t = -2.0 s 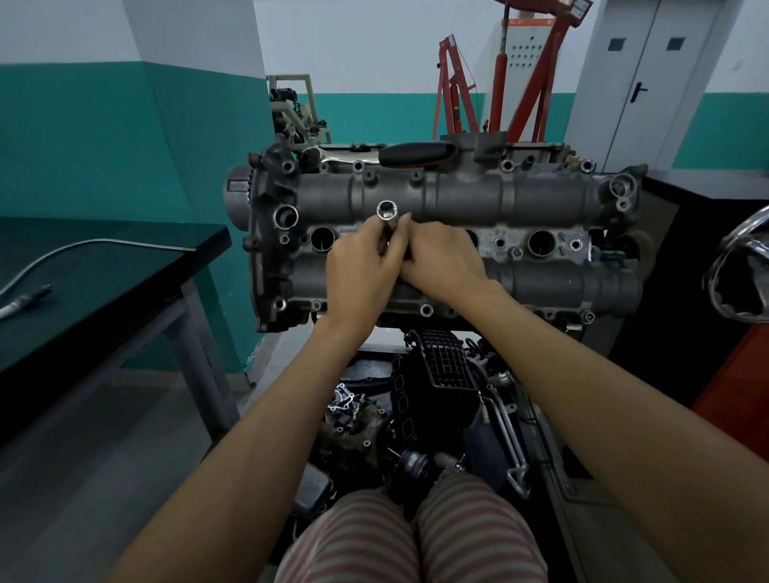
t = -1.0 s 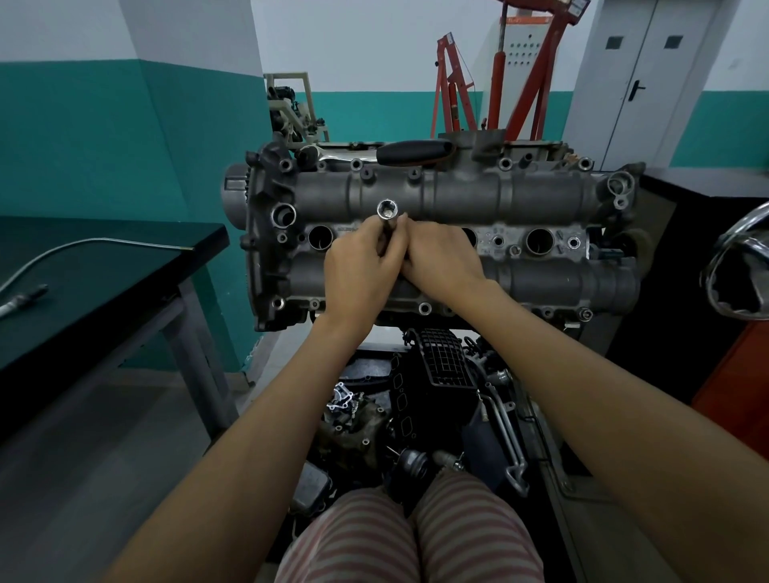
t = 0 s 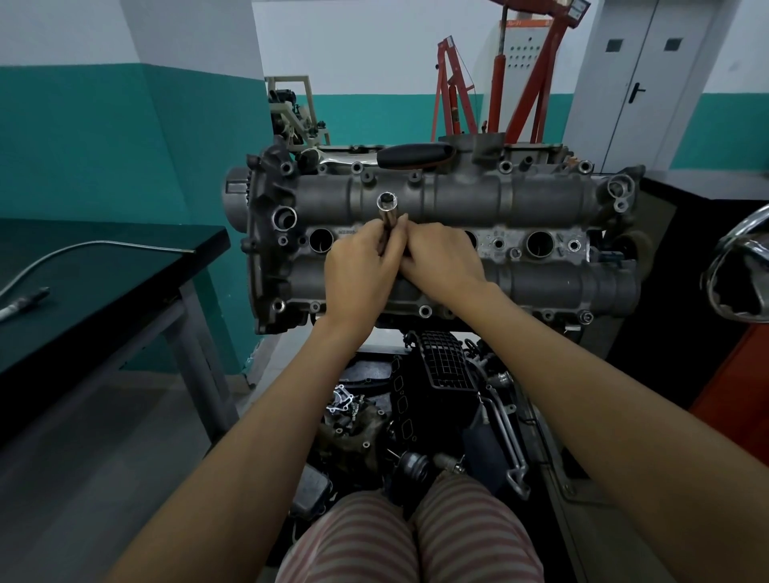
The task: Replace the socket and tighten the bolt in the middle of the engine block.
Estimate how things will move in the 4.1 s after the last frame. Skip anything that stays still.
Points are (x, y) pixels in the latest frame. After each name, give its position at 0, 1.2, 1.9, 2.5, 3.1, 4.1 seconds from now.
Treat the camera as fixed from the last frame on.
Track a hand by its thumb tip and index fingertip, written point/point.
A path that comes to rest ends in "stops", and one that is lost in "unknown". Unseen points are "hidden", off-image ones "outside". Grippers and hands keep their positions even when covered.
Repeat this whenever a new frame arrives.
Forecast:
left hand: (400, 217)/(385, 257) (398, 222)/(391, 252) (400, 220)/(392, 249) (394, 226)/(389, 249) (395, 227)/(385, 242) (395, 223)/(387, 241)

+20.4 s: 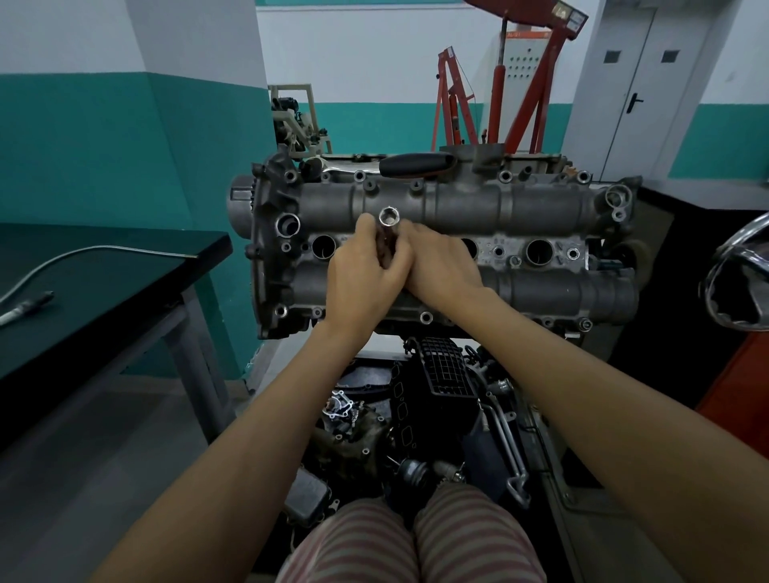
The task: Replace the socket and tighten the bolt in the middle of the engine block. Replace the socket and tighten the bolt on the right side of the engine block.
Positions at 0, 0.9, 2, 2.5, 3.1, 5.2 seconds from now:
chrome extension bar with spark plug socket: (388, 233) (335, 196) (228, 156) (323, 216) (342, 221) hidden
left hand: (402, 232)/(387, 244) (339, 165)/(307, 228) (233, 103)/(224, 132) (319, 123)/(345, 181) (322, 199)/(330, 224) (567, 54)/(555, 116)
right hand: (391, 246)/(400, 240) (382, 239)/(372, 253) (401, 224)/(393, 219) (290, 235)/(299, 246) (329, 231)/(318, 222) unknown

